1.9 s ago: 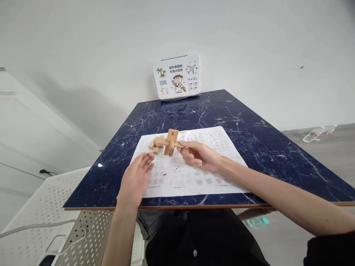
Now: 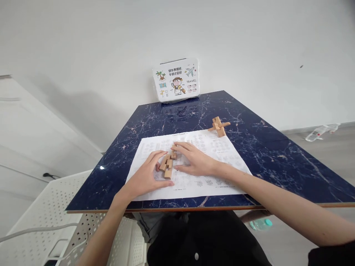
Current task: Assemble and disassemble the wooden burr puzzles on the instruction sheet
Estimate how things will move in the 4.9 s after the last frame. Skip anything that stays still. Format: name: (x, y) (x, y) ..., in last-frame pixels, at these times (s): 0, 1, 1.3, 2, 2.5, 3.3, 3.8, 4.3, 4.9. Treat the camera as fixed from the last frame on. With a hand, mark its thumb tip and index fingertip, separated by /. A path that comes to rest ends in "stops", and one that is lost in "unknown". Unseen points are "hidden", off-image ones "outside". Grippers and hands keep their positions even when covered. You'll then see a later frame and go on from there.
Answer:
light notched wooden puzzle piece: (164, 166) (159, 171) (155, 170) (163, 163) (168, 166) (171, 168) (169, 171) (169, 170) (167, 169)
light notched wooden puzzle piece: (174, 154) (178, 155) (177, 152) (171, 162) (167, 167) (173, 165) (169, 169) (165, 170) (164, 166)
left hand: (172, 183)/(170, 153) (167, 185)/(165, 164) (160, 181)/(159, 163) (170, 173)/(161, 155) (173, 177)/(165, 155) (167, 170)/(165, 160) (165, 168)/(164, 164) (177, 181)/(167, 160) (173, 178)/(166, 160)
right hand: (176, 168)/(169, 149) (181, 155)/(181, 154) (178, 150)/(181, 153) (173, 158)/(173, 160) (170, 157)/(177, 165) (171, 156)/(179, 167) (169, 163)/(177, 168) (170, 160)/(177, 167) (172, 165)/(174, 165)

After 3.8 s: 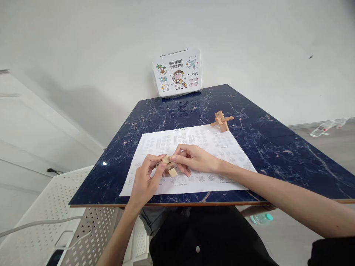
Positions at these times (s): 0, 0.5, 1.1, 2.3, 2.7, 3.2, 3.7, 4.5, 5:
light notched wooden puzzle piece: (170, 166) (169, 165) (167, 165) (170, 162) (168, 158) (168, 156) (171, 157) (148, 155) (147, 155)
light notched wooden puzzle piece: (169, 164) (165, 165) (164, 161) (177, 138) (179, 135) (168, 156) (166, 155) (147, 155) (146, 156)
left hand: (165, 163)/(164, 160) (177, 177)/(167, 155) (173, 174)/(166, 156) (175, 173)/(172, 152) (176, 169)/(169, 150) (180, 166)/(169, 149) (181, 167)/(173, 147) (162, 159)/(150, 149) (157, 154)/(152, 151)
right hand: (169, 158)/(178, 163) (170, 155)/(177, 162) (173, 160)/(174, 160) (182, 132)/(187, 140) (184, 129)/(189, 139) (176, 147)/(180, 154) (173, 152)/(179, 156) (170, 152)/(176, 157) (172, 160)/(176, 160)

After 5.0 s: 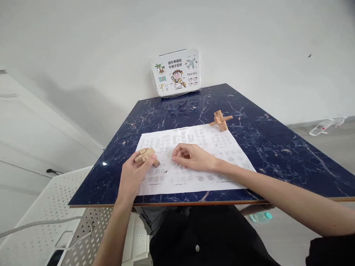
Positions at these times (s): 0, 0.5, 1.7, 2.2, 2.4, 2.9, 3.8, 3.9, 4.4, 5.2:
light notched wooden puzzle piece: (146, 155) (159, 164) (160, 163) (152, 161) (154, 160) (157, 162) (159, 162) (158, 162) (154, 161) (152, 161)
light notched wooden puzzle piece: (145, 156) (158, 161) (158, 158) (154, 160) (154, 161) (157, 162) (157, 161) (157, 161) (153, 159) (150, 159)
light notched wooden puzzle piece: (156, 163) (170, 166) (171, 162) (175, 156) (174, 155) (173, 156) (173, 158) (172, 158) (176, 151) (171, 153)
left hand: (156, 154)/(151, 151) (172, 171)/(162, 154) (174, 170)/(160, 150) (167, 168)/(154, 151) (167, 166)/(157, 152) (171, 169)/(161, 153) (172, 166)/(165, 154) (171, 167)/(165, 153) (165, 165)/(157, 153) (166, 165)/(153, 152)
right hand: (171, 159)/(175, 160) (173, 172)/(171, 165) (175, 169)/(170, 153) (171, 171)/(171, 150) (171, 168)/(169, 150) (176, 159)/(166, 151) (174, 172)/(164, 150) (174, 173)/(164, 151) (172, 161)/(172, 146) (172, 156)/(171, 159)

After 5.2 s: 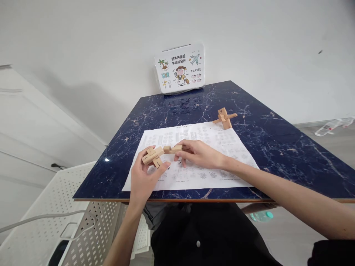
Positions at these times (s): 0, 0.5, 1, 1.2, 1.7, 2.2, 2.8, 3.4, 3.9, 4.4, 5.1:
light notched wooden puzzle piece: (154, 157) (163, 161) (166, 162) (169, 164) (169, 164) (169, 163) (169, 165) (169, 164) (169, 166) (171, 149) (201, 121)
light notched wooden puzzle piece: (153, 155) (160, 157) (162, 158) (163, 160) (163, 160) (163, 160) (163, 161) (166, 162) (163, 167) (168, 149) (201, 121)
light notched wooden puzzle piece: (173, 149) (173, 156) (173, 158) (172, 159) (173, 159) (174, 159) (173, 160) (173, 161) (171, 164) (174, 147) (201, 121)
left hand: (168, 162)/(155, 148) (175, 167)/(162, 150) (178, 168)/(166, 151) (180, 170)/(168, 152) (181, 170)/(169, 151) (182, 171)/(169, 151) (179, 171)/(169, 152) (179, 169)/(171, 153) (183, 177)/(171, 154) (179, 169)/(164, 143) (173, 162)/(172, 158)
right hand: (175, 153)/(174, 156) (174, 162)/(174, 156) (176, 163)/(174, 158) (175, 163)/(173, 158) (176, 163)/(173, 161) (176, 163)/(172, 159) (174, 165)/(175, 160) (171, 168)/(173, 160) (173, 159)/(176, 164) (175, 143)/(182, 155) (186, 131)/(187, 135)

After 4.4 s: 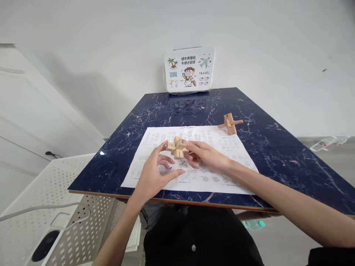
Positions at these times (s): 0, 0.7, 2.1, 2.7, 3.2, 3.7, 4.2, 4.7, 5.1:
darker wooden cross burr puzzle: (230, 123) (230, 123) (230, 123) (230, 123) (230, 123) (230, 123) (226, 118) (227, 115) (196, 114)
light notched wooden puzzle piece: (179, 148) (208, 123) stops
light notched wooden puzzle piece: (176, 147) (208, 123) stops
light notched wooden puzzle piece: (181, 146) (208, 123) stops
left hand: (183, 169)/(170, 141) (177, 162)/(176, 157) (174, 164)/(171, 172) (174, 163)/(169, 172) stops
right hand: (183, 142)/(187, 155) (193, 132)/(193, 136) (179, 147)/(183, 154) (190, 127)/(191, 139) (212, 117)/(209, 127) (221, 119)/(219, 126) (222, 120)/(222, 125) (221, 115)/(222, 124) (197, 123)/(200, 137)

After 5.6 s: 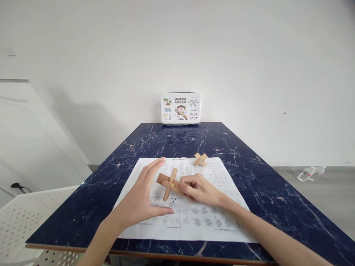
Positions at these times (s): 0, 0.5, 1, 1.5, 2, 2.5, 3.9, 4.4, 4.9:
darker wooden cross burr puzzle: (170, 184) (168, 191) (165, 196) (167, 190) (169, 189) (170, 189) (175, 185) stops
left hand: (173, 209)/(165, 162) (175, 211)/(175, 176) (174, 213)/(173, 181) (174, 205)/(172, 173) (176, 204)/(174, 174) (177, 203)/(175, 173) (182, 200)/(177, 168) (183, 202)/(177, 169) (181, 203)/(176, 168)
right hand: (178, 185)/(191, 198) (176, 190)/(188, 203) (175, 194)/(187, 206) (178, 189)/(187, 202) (178, 189)/(182, 196) (179, 188)/(181, 193) (179, 193)/(176, 191) (179, 180)/(184, 183) (180, 180)/(183, 185)

